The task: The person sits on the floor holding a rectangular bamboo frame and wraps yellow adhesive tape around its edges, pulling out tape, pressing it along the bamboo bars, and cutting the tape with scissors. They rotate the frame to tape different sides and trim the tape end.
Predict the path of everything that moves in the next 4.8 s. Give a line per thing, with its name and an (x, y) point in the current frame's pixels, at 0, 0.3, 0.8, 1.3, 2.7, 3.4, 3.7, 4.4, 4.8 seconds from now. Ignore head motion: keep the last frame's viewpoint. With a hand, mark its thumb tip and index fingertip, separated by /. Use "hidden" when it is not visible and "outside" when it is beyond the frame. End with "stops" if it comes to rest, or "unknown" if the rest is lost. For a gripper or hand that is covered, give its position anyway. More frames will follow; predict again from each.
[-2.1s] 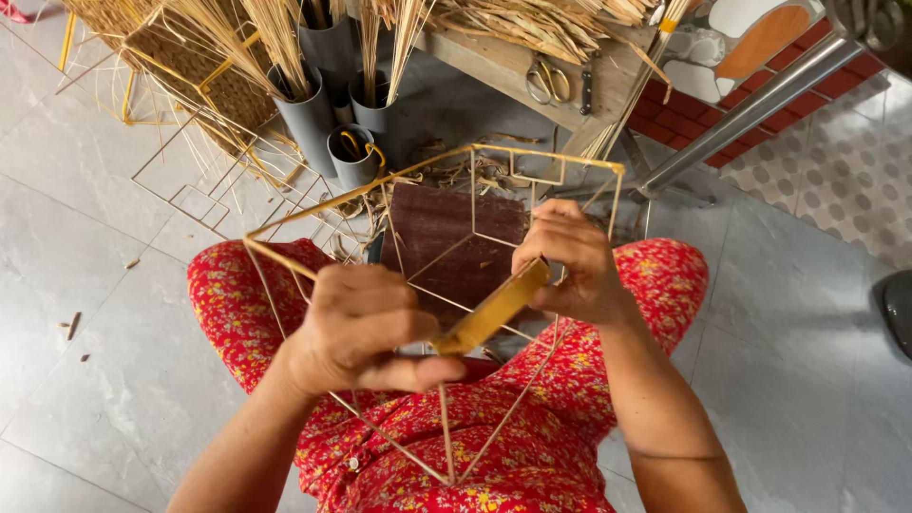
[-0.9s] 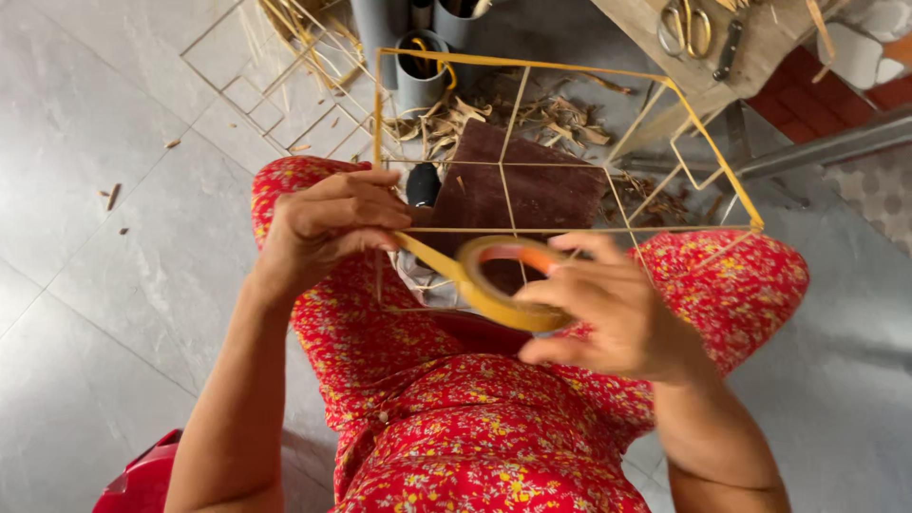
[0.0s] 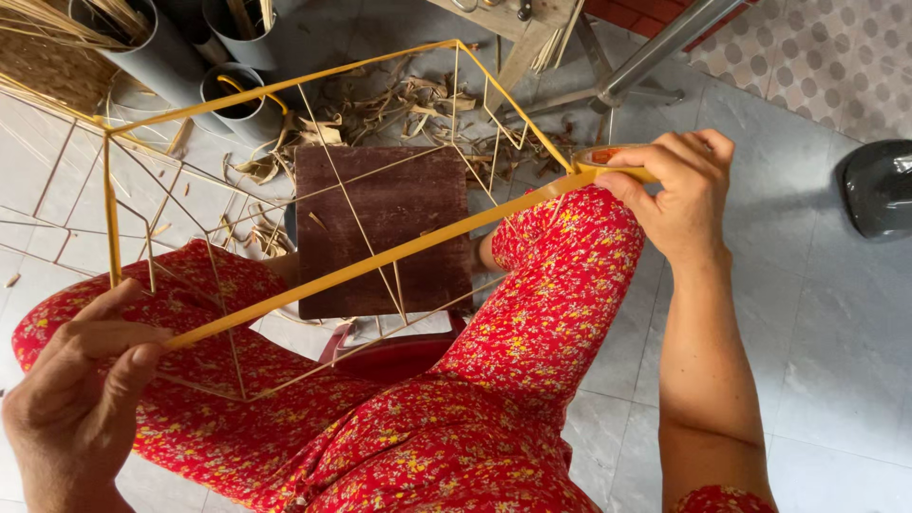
rectangular box frame: (342, 221) (341, 221) (335, 223) (336, 216) (346, 208) (369, 176) (381, 153) (367, 237) (334, 234)
yellow tape roll: (616, 162) (613, 162) (526, 180) (534, 184) (582, 175) (585, 177) (598, 205) (365, 362) (373, 423)
left hand: (153, 344)/(153, 346) (151, 340)/(151, 340) (159, 337)/(168, 329) (269, 296)/(270, 287) (545, 190)/(545, 173) (569, 156)/(543, 160) (528, 228)/(511, 262) (261, 385)/(233, 370) (298, 379)/(305, 370)
right hand: (597, 176)/(619, 172) (584, 172)/(604, 165) (535, 191)/(526, 177) (382, 253)/(381, 249) (574, 186)/(574, 156) (569, 188)/(584, 171) (591, 215)/(626, 192) (431, 380)/(416, 356) (429, 482)/(401, 407)

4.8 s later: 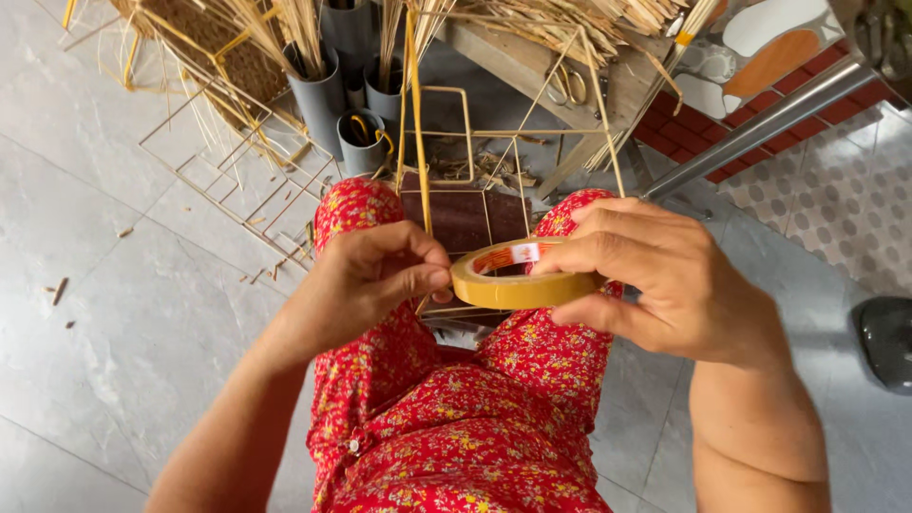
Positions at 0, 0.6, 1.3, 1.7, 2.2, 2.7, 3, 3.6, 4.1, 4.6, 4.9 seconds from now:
rectangular box frame: (499, 178) (516, 183) (520, 189) (512, 189) (504, 190) (511, 182) (487, 176) (448, 207) (469, 207) (477, 139) (546, 169)
yellow tape roll: (524, 272) (719, 286) (677, 277) (619, 263) (592, 269) (570, 253) (548, 248) (512, 299) (515, 309) (546, 237) (518, 183)
left hand: (441, 274)/(443, 273) (437, 281)/(439, 275) (432, 287)/(437, 266) (455, 291)/(463, 258) (508, 275)/(472, 273) (594, 287)/(601, 264) (584, 273)/(569, 263) outside (617, 56)/(620, 47) (528, 251)/(523, 242) (421, 170)/(426, 211)
right hand: (552, 319)/(546, 262) (709, 312)/(731, 276) (658, 289)/(678, 261) (612, 287)/(610, 253) (598, 258)/(601, 242) (587, 283)/(609, 253) (563, 285)/(564, 286) (534, 325)/(529, 312) (536, 324)/(531, 317) (543, 267)/(542, 252) (518, 224)/(543, 204)

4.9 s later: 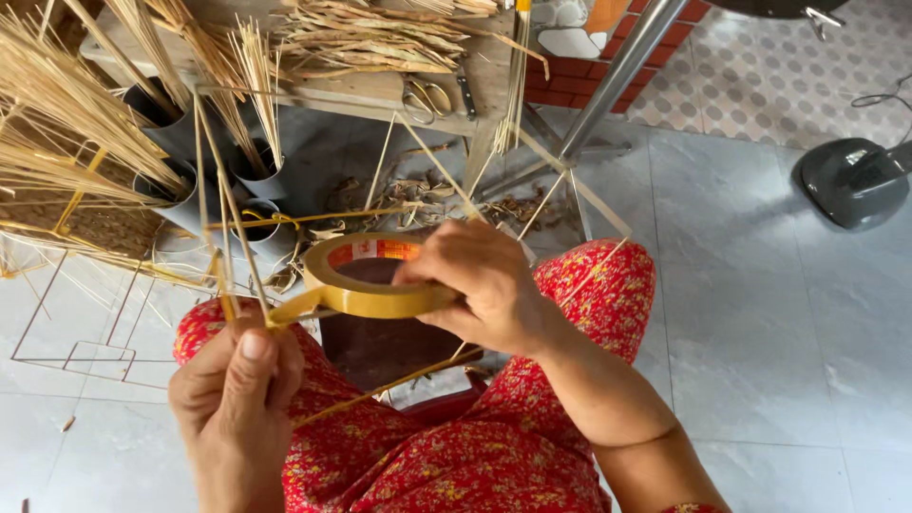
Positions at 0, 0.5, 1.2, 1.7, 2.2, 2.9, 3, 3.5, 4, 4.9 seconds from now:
rectangular box frame: (399, 249) (410, 276) (413, 251) (411, 246) (402, 250) (401, 242) stops
yellow tape roll: (379, 275) (308, 325) (315, 263) (282, 260) (540, 173) (599, 174) (596, 175) (582, 186) (560, 179) (558, 181)
left hand: (257, 326)/(290, 354) (213, 353)/(243, 367) (276, 301)/(252, 300) (269, 295)/(252, 292) (247, 310)/(242, 312) (228, 345)/(219, 341) (230, 342)/(220, 338) (226, 337)/(222, 331) (255, 304)/(245, 295) (368, 262)/(354, 255)
right hand: (400, 312)/(411, 287) (324, 344)/(320, 318) (323, 275)/(332, 256) (284, 268)/(276, 261) (554, 178)/(546, 158) (595, 170)/(599, 171) (585, 172)/(593, 172) (582, 178)/(585, 176) (454, 233)/(441, 216) (477, 236)/(460, 205)

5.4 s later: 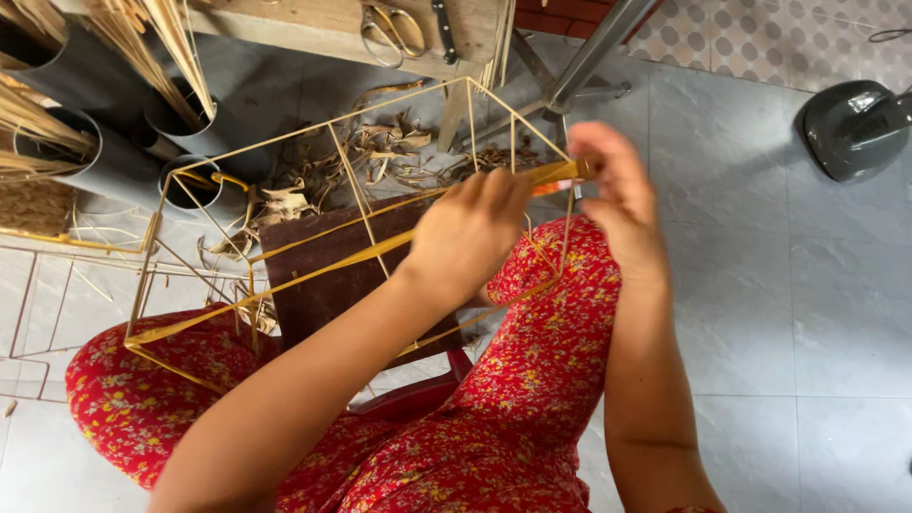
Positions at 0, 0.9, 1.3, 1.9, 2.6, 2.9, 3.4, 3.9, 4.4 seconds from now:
rectangular box frame: (363, 235) (387, 260) (446, 320) (386, 435) (372, 399) (379, 377) (388, 372) (384, 406) (385, 400)
yellow tape roll: (559, 177) (665, 222) (600, 421) outside (691, 393) (651, 356) (633, 348) (621, 368) (606, 392)
left hand: (507, 214)/(514, 191) (637, 287)/(623, 242) outside/(509, 511) outside/(262, 511) outside outside/(241, 502) (232, 505)/(237, 490) outside/(268, 503) (390, 467)/(367, 472)
right hand: (581, 204)/(587, 135) (619, 194)/(650, 156) (604, 375)/(624, 326) outside (674, 447)/(716, 382) (626, 394)/(664, 358) (617, 372)/(637, 343) (517, 409)/(507, 396) (425, 446)/(430, 432)

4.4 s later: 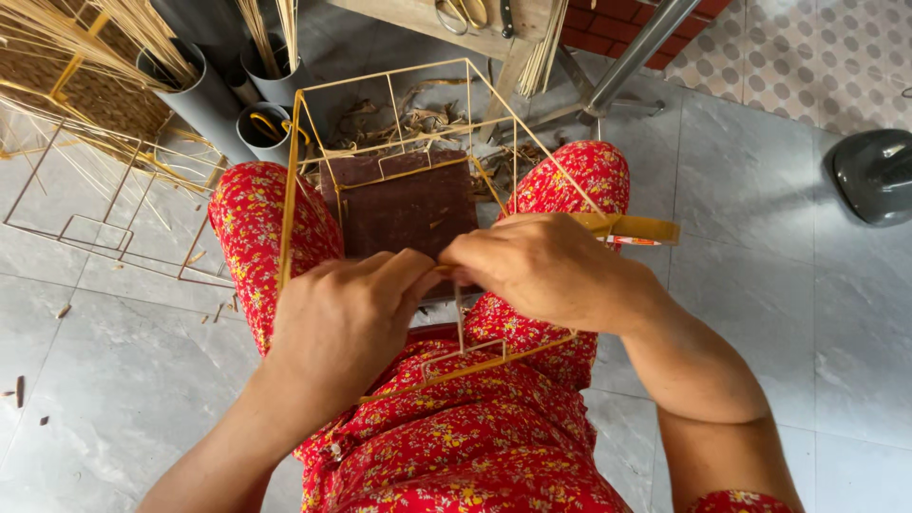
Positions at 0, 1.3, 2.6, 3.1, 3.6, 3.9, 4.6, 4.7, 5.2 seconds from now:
rectangular box frame: (435, 228) (446, 230) (391, 251) (370, 206) (414, 172) (414, 161) (402, 189) (406, 188) (408, 170)
yellow tape roll: (624, 229) (612, 225) (516, 258) (361, 207) (315, 183) (302, 176) (653, 88) (642, 88) (637, 96)
left hand: (433, 280)/(412, 285) (424, 280)/(416, 242) (489, 328)/(413, 305) (267, 203)/(269, 190) (243, 190)/(258, 180) (258, 193)/(263, 170) (210, 190)/(220, 199) (205, 185)/(216, 198) (198, 191)/(211, 202)
right hand: (461, 281)/(467, 270) (624, 264)/(628, 175) (496, 238)/(499, 219) (379, 183)/(401, 162) (345, 185)/(341, 157) (335, 217)/(313, 168) (646, 90)/(669, 86) (627, 90)/(653, 90) (605, 93)/(636, 94)

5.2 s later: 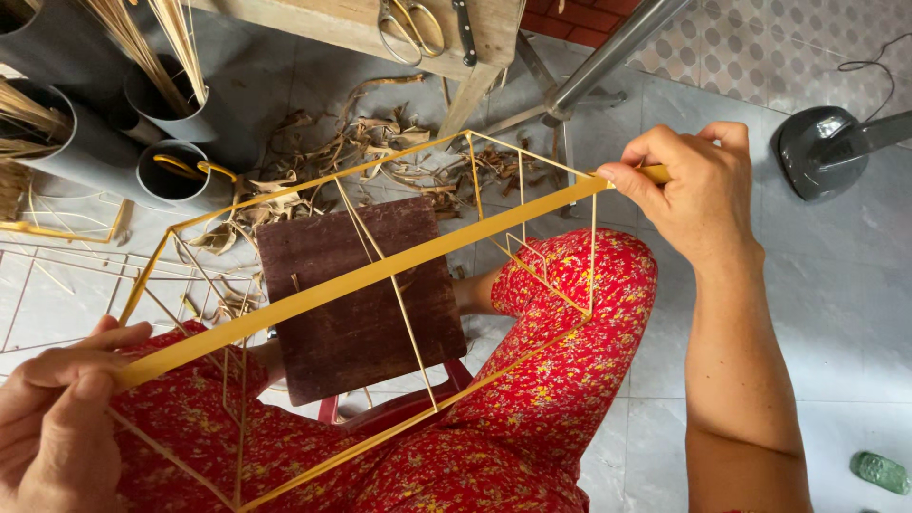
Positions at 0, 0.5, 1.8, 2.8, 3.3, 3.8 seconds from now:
rectangular box frame: (378, 299) (376, 297) (384, 309) (371, 292) (393, 309) (435, 375)
yellow tape roll: (638, 175) (597, 187) (585, 211) (562, 187) (648, 214) (562, 454)
left hand: (91, 378)/(116, 376) (111, 359)/(129, 355) (320, 294)/(311, 301) (562, 175)/(546, 160) (659, 259)/(605, 255) outside
right hand: (600, 170)/(636, 171) (594, 163)/(604, 163) (356, 275)/(359, 268) (592, 190)/(574, 157) (649, 229)/(629, 216) (556, 496)/(581, 413)

